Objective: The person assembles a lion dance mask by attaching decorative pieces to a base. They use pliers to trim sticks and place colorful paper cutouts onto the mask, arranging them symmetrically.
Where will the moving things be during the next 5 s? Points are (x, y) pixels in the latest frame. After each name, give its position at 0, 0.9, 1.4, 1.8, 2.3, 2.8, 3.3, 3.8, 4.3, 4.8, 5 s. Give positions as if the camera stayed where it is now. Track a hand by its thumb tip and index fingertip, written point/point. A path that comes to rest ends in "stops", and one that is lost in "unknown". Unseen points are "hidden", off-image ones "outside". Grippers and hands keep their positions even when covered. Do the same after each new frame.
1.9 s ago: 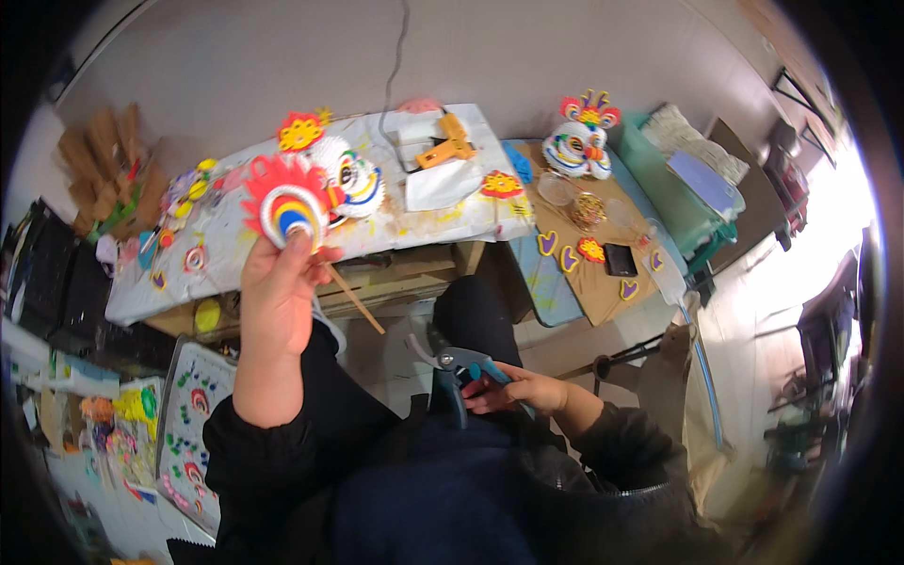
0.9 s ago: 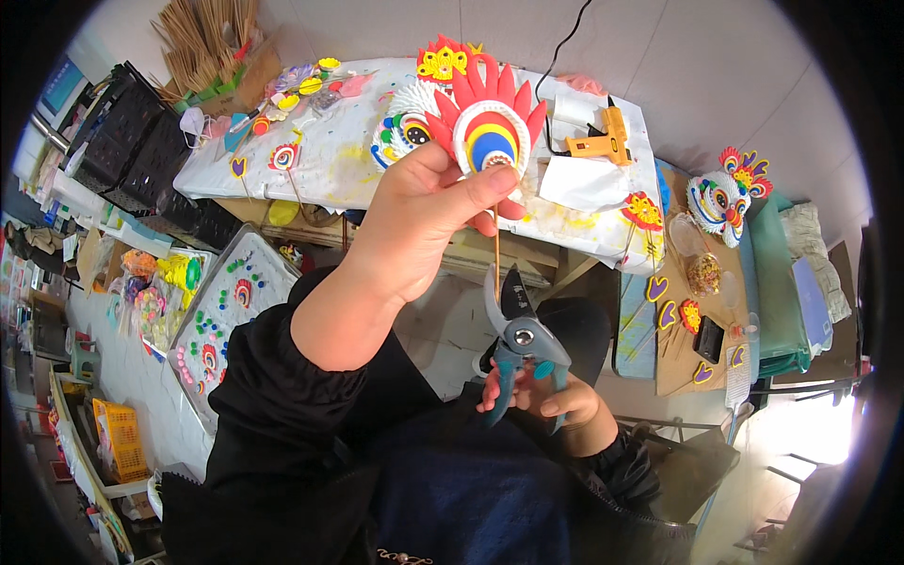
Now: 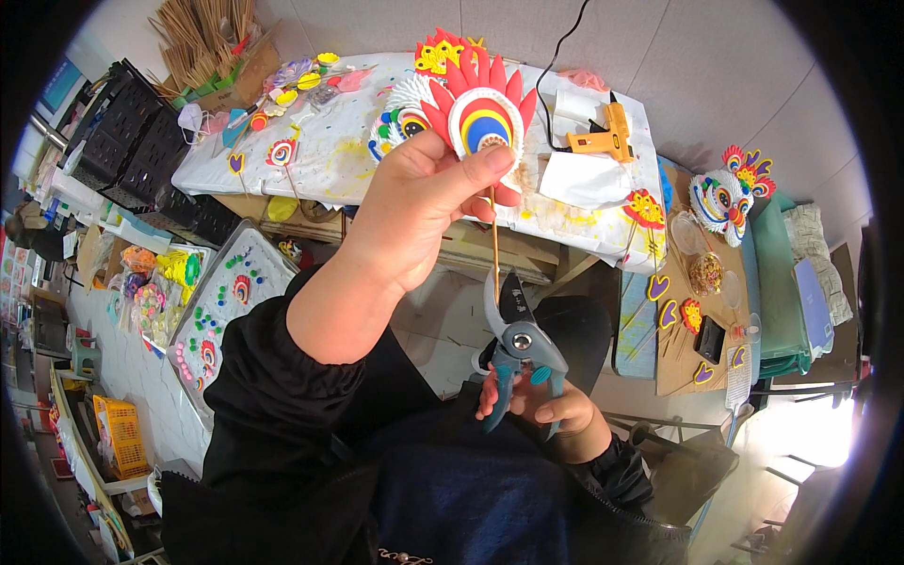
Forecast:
red feathered ear decoration on a stick: (482, 110) (441, 113) (296, 129) (345, 126) stops
red feathered ear decoration on a stick: (282, 151) (282, 151) (282, 151) (282, 151) (286, 156) (292, 144) (260, 115) (337, 70) (359, 69) (176, 146) (183, 213)
teal and gray cutting pliers: (521, 347) (486, 333) (422, 301) (417, 282) (423, 276) (442, 283) (443, 282) (431, 260) (441, 258) (360, 245) (277, 176)
left hand: (499, 150)/(504, 150) (453, 142)/(461, 144) (313, 142)/(317, 145) (320, 136)/(310, 147) (289, 156)/(279, 180) (300, 150)/(295, 162) (268, 128)/(275, 124) (344, 90)/(359, 81) (368, 89)/(379, 85) (186, 156)/(197, 146) (182, 226)/(190, 217)
right hand: (543, 420)/(493, 376) (514, 407)/(469, 385) (460, 359)/(426, 331) (456, 343)/(424, 326) (459, 338)/(429, 318) (476, 341)/(445, 320) (476, 340)/(442, 314) (486, 333)/(428, 313) (492, 332)/(435, 307) (404, 303)/(370, 292) (314, 209)/(292, 217)

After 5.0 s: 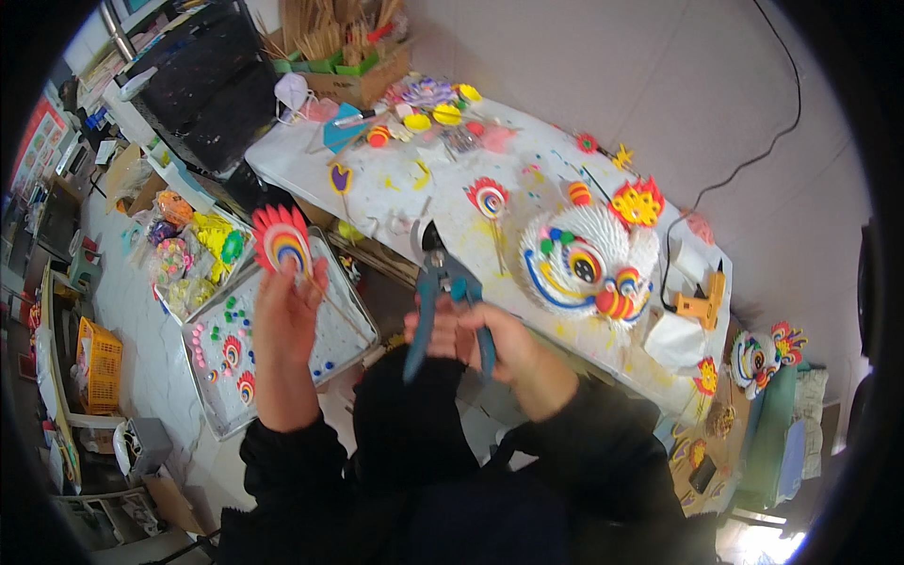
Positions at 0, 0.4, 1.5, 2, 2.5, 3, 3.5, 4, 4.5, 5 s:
red feathered ear decoration on a stick: (282, 244) (265, 259) (309, 340) (403, 341) (516, 395) (523, 421) (525, 433) (520, 412) (515, 406) (515, 421)
teal and gray cutting pliers: (441, 271) (410, 189) stops
purple and yellow antler on a stick: (340, 178) (340, 178) (340, 178) (340, 178) (340, 178) (340, 178) (340, 178) (340, 178) (340, 178) (424, 335)
left hand: (279, 262)/(287, 248) (267, 280)/(272, 271) (312, 355)/(313, 349) (412, 372)/(397, 327) (463, 402)/(473, 372) (452, 350)/(440, 335) (406, 365)/(402, 366) (404, 368)/(400, 369) (426, 380)/(421, 379) (431, 405)/(424, 400)
right hand: (466, 319)/(424, 304) (415, 204)/(415, 205) (559, 420)/(557, 405) (524, 443)/(526, 397) (515, 454)/(505, 445) (525, 444)/(518, 445) (537, 451)/(532, 443) (496, 419)/(492, 415) (524, 423)/(519, 425) (529, 461)/(521, 459)

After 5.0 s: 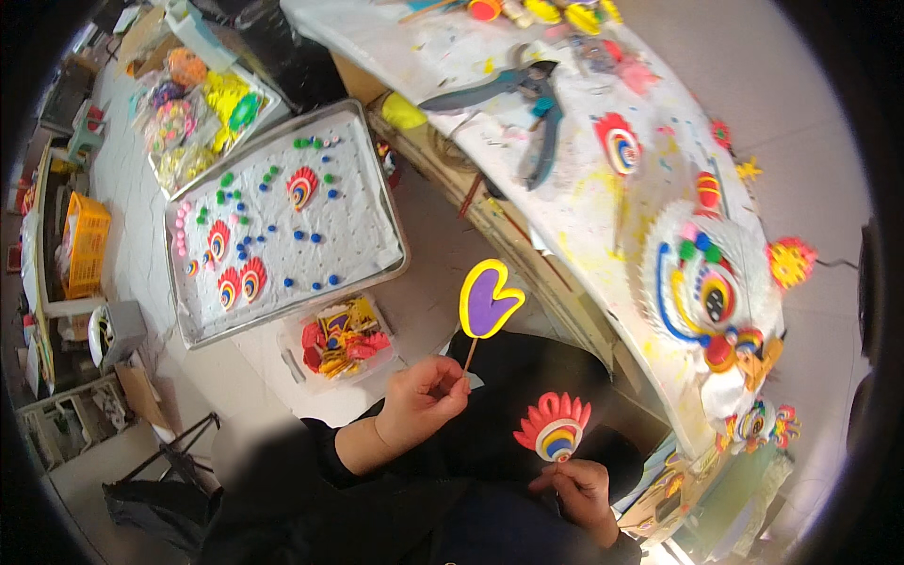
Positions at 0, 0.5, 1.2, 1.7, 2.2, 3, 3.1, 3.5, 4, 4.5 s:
red feathered ear decoration on a stick: (619, 144) (619, 144) (619, 144) (619, 144) (619, 144) (619, 144) (619, 144) (619, 144) (619, 144) (595, 142)
red feathered ear decoration on a stick: (554, 428) (602, 456) (660, 464) (710, 494) (737, 452) (699, 517) (695, 517) (660, 554) (720, 465) (737, 452)
purple and yellow antler on a stick: (487, 299) (547, 230) (679, 142) stops
left hand: (465, 386)/(458, 377) (511, 352)/(508, 348) (666, 145)/(645, 121) (496, 443)/(499, 434) (533, 377)/(527, 374) (662, 561)/(700, 526) (656, 558)/(693, 528) outside/(667, 547) (628, 150)/(595, 101) (609, 151)/(563, 100)
right hand: (553, 477)/(545, 472) (578, 506)/(571, 499) (629, 509)/(617, 500) (670, 488)/(665, 483) (694, 438)/(712, 429) (618, 534)/(631, 522) (612, 535)/(625, 521) (632, 556)/(670, 535) (706, 482)/(731, 445) (731, 467)/(749, 436)

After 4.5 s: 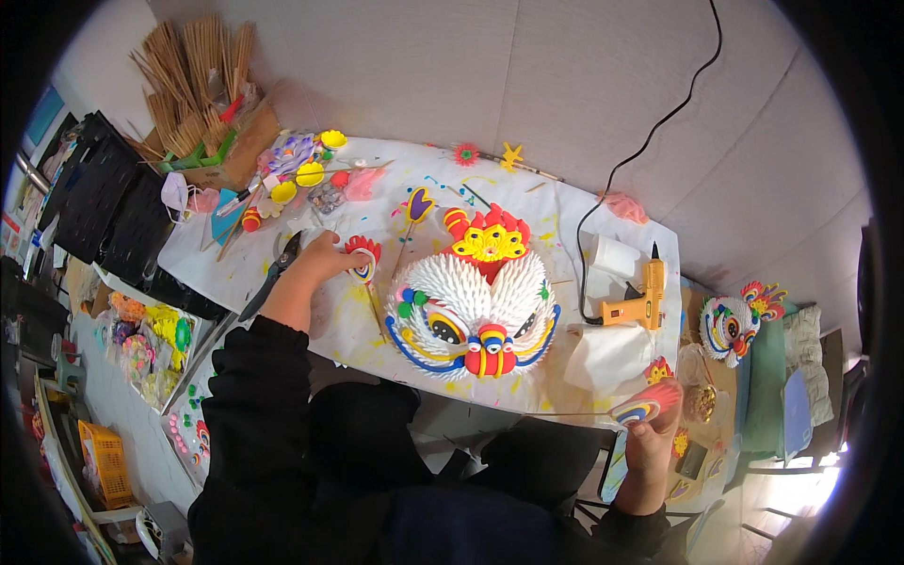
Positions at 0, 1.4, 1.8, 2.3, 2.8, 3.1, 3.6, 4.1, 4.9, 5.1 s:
red feathered ear decoration on a stick: (362, 258) (335, 260) (329, 250) hidden hidden hidden (328, 224) (359, 153) (385, 200) (388, 199)
red feathered ear decoration on a stick: (646, 405) (629, 442) (620, 453) (623, 457) (620, 443) (614, 429) (633, 443) (688, 243) (603, 207) (599, 207)
left hand: (366, 262)/(333, 242) (323, 255)/(331, 241) (322, 241)/(323, 241) (316, 235)/(317, 238) (324, 243)/(330, 235) (336, 247)/(340, 237) (332, 244)/(324, 224) (379, 179)/(363, 149) (402, 236)/(388, 182) (404, 236)/(391, 183)
right hand: (634, 428)/(663, 377) (615, 461)/(647, 417) (603, 474)/(636, 429) (607, 472)/(640, 434) (607, 460)/(636, 421) (602, 450)/(625, 407) (619, 462)/(651, 424) (670, 263)/(706, 214) (590, 237)/(605, 171) (586, 237)/(600, 170)

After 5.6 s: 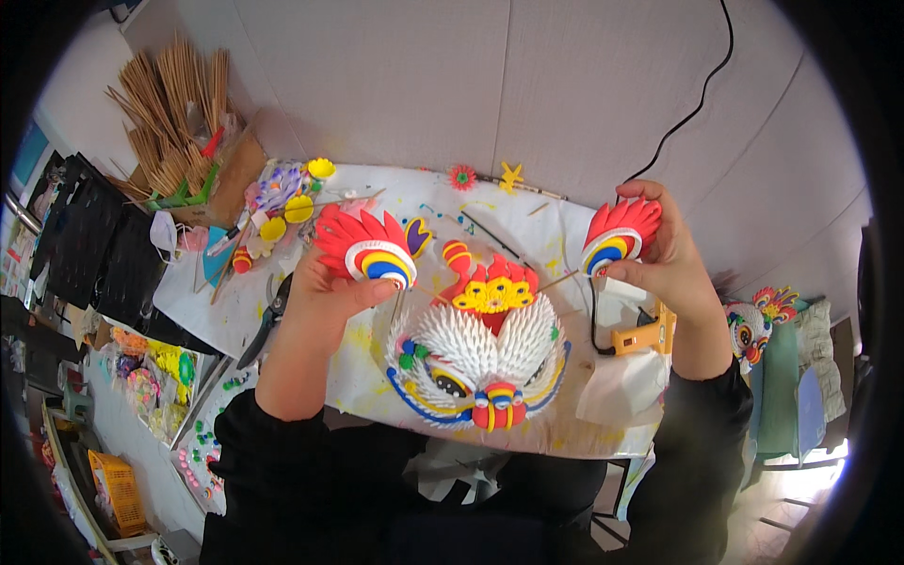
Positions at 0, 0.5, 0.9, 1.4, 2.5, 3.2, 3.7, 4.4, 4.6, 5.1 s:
red feathered ear decoration on a stick: (370, 251) (383, 246) (380, 244) (373, 259) (378, 264) (397, 276) (400, 279) (407, 287) stops
red feathered ear decoration on a stick: (619, 237) (606, 236) (606, 238) (613, 246) (611, 254) (601, 260) (583, 271) (578, 273) stops
left hand: (393, 288)/(373, 230) (400, 293)/(382, 232) (396, 291)/(382, 233) (386, 300)/(380, 241) (395, 301)/(385, 254) (415, 307)/(405, 273) (420, 310)/(413, 282) (428, 313)/(424, 290) (430, 314)/(427, 289) (433, 315)/(431, 292)
right hand: (605, 272)/(618, 191) (595, 275)/(601, 190) (595, 278)/(598, 193) (600, 282)/(608, 217) (597, 286)/(609, 227) (588, 292)/(602, 231) (569, 303)/(582, 247) (562, 306)/(574, 252) stops

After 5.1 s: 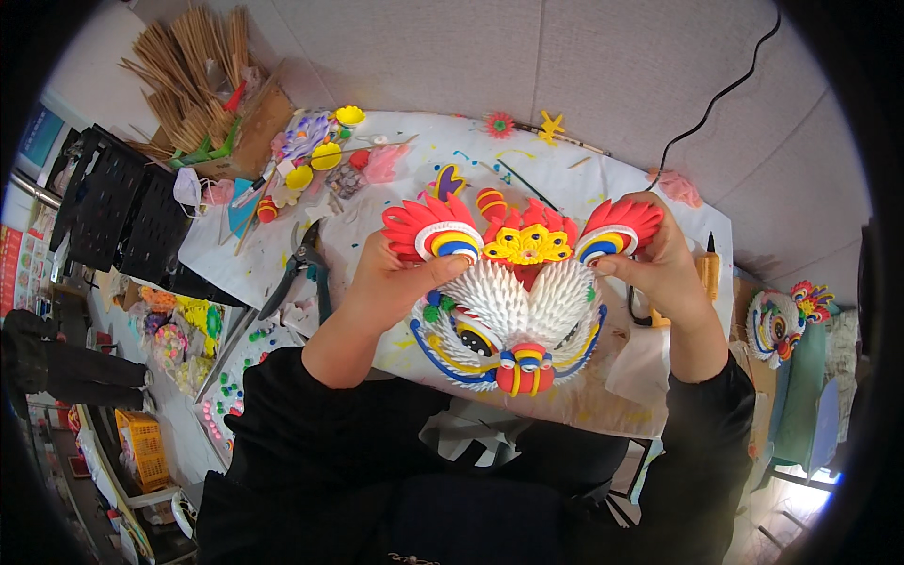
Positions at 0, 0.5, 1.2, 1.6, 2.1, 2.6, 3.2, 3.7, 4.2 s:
red feathered ear decoration on a stick: (616, 233) (610, 231) (610, 215) (609, 217) (608, 217) (608, 218) (616, 226) (613, 226) (609, 219)
left hand: (461, 264)/(460, 239) (455, 260)/(454, 234) (392, 200)/(420, 186) (455, 220)/(434, 172) (560, 241)/(572, 220) (534, 212)/(543, 168) (457, 227)/(419, 158) (556, 249)/(571, 223) (453, 226)/(437, 169)
right hand: (598, 266)/(614, 208) (595, 263)/(609, 195) (609, 242)/(617, 183) (605, 238)/(601, 203) (606, 236)/(598, 210) (601, 238)/(598, 211) (611, 244)/(606, 220) (610, 241)/(606, 218) (613, 240)/(610, 195)

